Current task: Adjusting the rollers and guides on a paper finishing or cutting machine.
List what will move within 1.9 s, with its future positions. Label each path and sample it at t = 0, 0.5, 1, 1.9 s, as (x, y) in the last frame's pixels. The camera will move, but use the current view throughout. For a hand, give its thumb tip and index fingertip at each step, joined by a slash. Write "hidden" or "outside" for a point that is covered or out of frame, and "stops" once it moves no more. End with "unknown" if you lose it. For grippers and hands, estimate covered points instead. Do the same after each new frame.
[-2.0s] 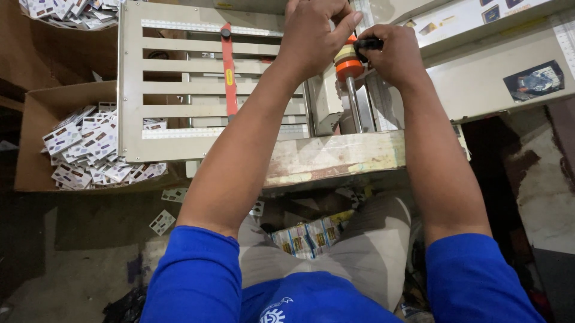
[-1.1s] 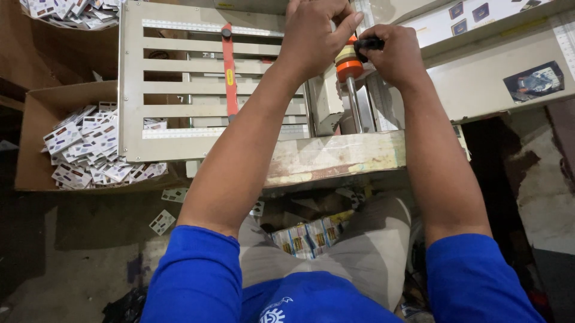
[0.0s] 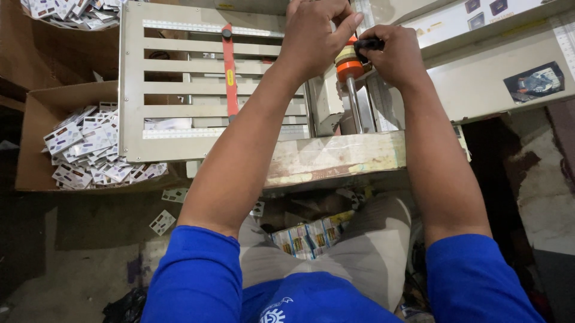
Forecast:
left hand: (358, 16)/(346, 31) (367, 20)/(350, 31) (371, 17)/(363, 24) (361, 23)/(358, 27)
right hand: (368, 53)/(362, 39) (374, 59)/(371, 44) (380, 55)/(374, 49) (375, 57)/(372, 46)

